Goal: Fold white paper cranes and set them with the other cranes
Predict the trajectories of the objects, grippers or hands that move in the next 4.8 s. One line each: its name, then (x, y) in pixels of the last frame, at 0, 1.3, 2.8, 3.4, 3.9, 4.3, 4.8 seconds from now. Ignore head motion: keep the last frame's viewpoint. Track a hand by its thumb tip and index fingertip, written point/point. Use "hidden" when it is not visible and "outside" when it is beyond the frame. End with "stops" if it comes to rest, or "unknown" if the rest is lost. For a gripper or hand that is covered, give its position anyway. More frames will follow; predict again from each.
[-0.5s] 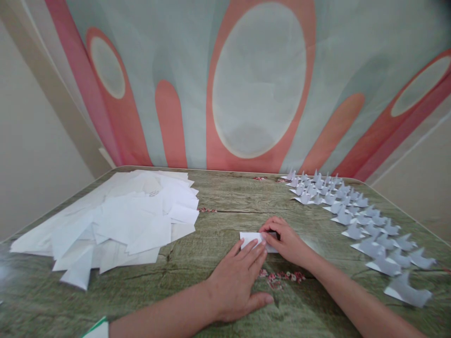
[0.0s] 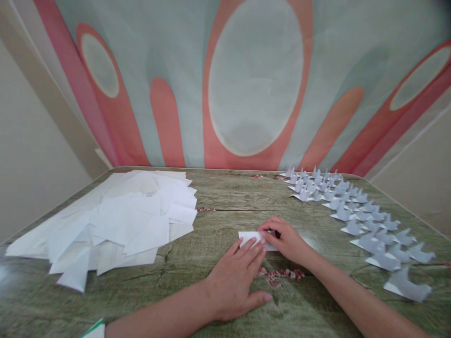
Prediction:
white origami paper: (255, 239) (256, 240) (256, 241) (252, 231) stops
right hand: (263, 233)/(259, 235) (265, 235)/(259, 234) (264, 235)/(259, 234) (270, 246)/(255, 240) (265, 254)/(254, 243) (279, 249)/(268, 243) (271, 250)/(258, 242)

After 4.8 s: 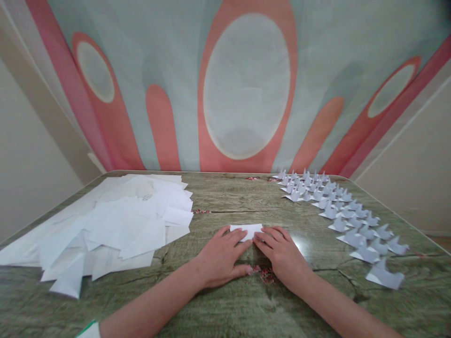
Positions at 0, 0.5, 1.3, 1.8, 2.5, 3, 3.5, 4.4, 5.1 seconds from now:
left hand: (255, 272)/(255, 242) (251, 267)/(242, 244) (243, 260)/(236, 245) (234, 243)/(232, 242) (239, 249)/(242, 241) (237, 247)/(242, 246) (234, 248)/(240, 247) (238, 233)/(232, 246) (265, 289)/(261, 245)
right hand: (265, 248)/(252, 241) (266, 247)/(253, 242) (274, 237)/(264, 238) (264, 240)/(262, 225) (261, 254)/(255, 248) (269, 246)/(257, 239) (275, 245)/(257, 239) (264, 229)/(265, 238) (263, 229)/(266, 237)

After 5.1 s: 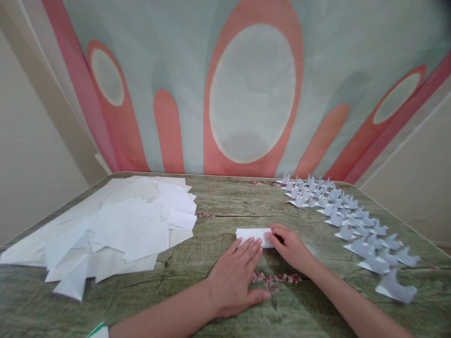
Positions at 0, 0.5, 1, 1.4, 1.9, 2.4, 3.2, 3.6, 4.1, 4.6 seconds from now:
right hand: (268, 235)/(271, 243) (258, 231)/(254, 232) (259, 232)/(257, 233) (258, 233)/(257, 234) (258, 233)/(256, 234) (258, 232)/(257, 234) (265, 229)/(263, 234) (266, 229)/(265, 234) (272, 229)/(263, 228) (267, 253)/(258, 243)

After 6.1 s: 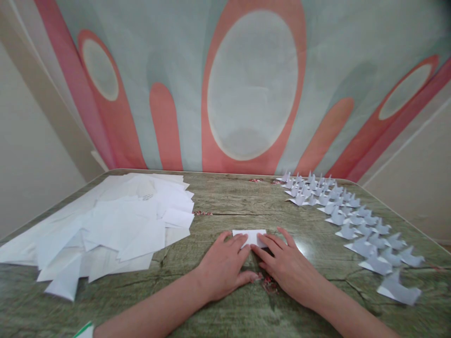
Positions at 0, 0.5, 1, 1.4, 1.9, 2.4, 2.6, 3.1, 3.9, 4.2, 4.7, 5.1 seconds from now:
white origami paper: (249, 237) (251, 239) (250, 238) (250, 239) (250, 239) (250, 239) (248, 240) (256, 236) (256, 238) (256, 241) (254, 244) (254, 245)
left hand: (261, 279)/(253, 249) (260, 279)/(251, 251) (260, 280)/(257, 249) (254, 273)/(243, 251) (251, 276)/(239, 257) (248, 272)/(237, 261) (243, 260)/(237, 255) (249, 246)/(249, 216) (257, 239)/(257, 225) (258, 240)/(258, 226) (257, 239)/(259, 228) (257, 237)/(259, 230)
right hand: (261, 262)/(252, 248) (272, 259)/(269, 249) (268, 257)/(256, 248) (268, 258)/(257, 249) (270, 257)/(260, 251) (261, 249)/(251, 239) (252, 251)/(247, 230) (261, 233)/(265, 240) (276, 232)/(277, 219) (273, 234)/(271, 227) (269, 244)/(265, 237) (269, 244)/(265, 239)

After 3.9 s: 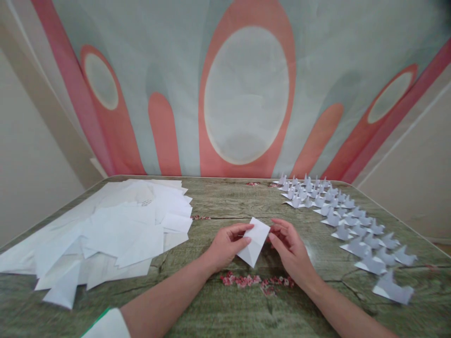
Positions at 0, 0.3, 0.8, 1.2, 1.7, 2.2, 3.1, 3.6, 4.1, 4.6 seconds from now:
right hand: (272, 235)/(273, 222) (270, 237)/(267, 229) (265, 247)/(262, 240) (266, 247)/(262, 242) (266, 247)/(263, 235) (266, 246)/(264, 233) (265, 248)/(262, 235) (265, 248)/(261, 235) stops

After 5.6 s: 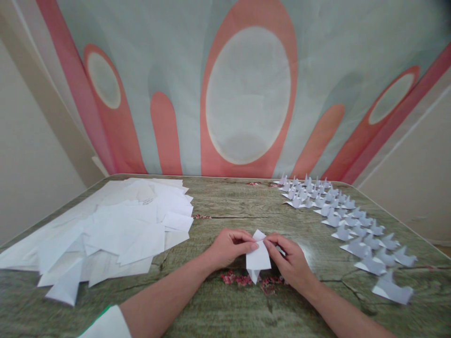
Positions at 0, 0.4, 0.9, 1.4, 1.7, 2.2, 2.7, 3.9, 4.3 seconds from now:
white origami paper: (258, 255) (259, 255) (263, 256) (262, 260) (263, 259) (262, 258) (260, 246) (264, 242) (264, 242)
left hand: (259, 247)/(260, 246) (257, 244)/(257, 248) (260, 247)/(258, 237) (261, 249)/(263, 246) (260, 250)/(261, 247) (260, 249)/(261, 245) (251, 234)/(251, 230) (253, 239)/(254, 239) (253, 240)/(253, 241)
right hand: (266, 245)/(262, 248) (269, 244)/(267, 248) (268, 243)/(269, 241) (267, 243)/(269, 243) (267, 243)/(267, 243) (271, 237)/(265, 240) (269, 236)/(266, 239) (268, 247)/(265, 246) (268, 247)/(264, 246)

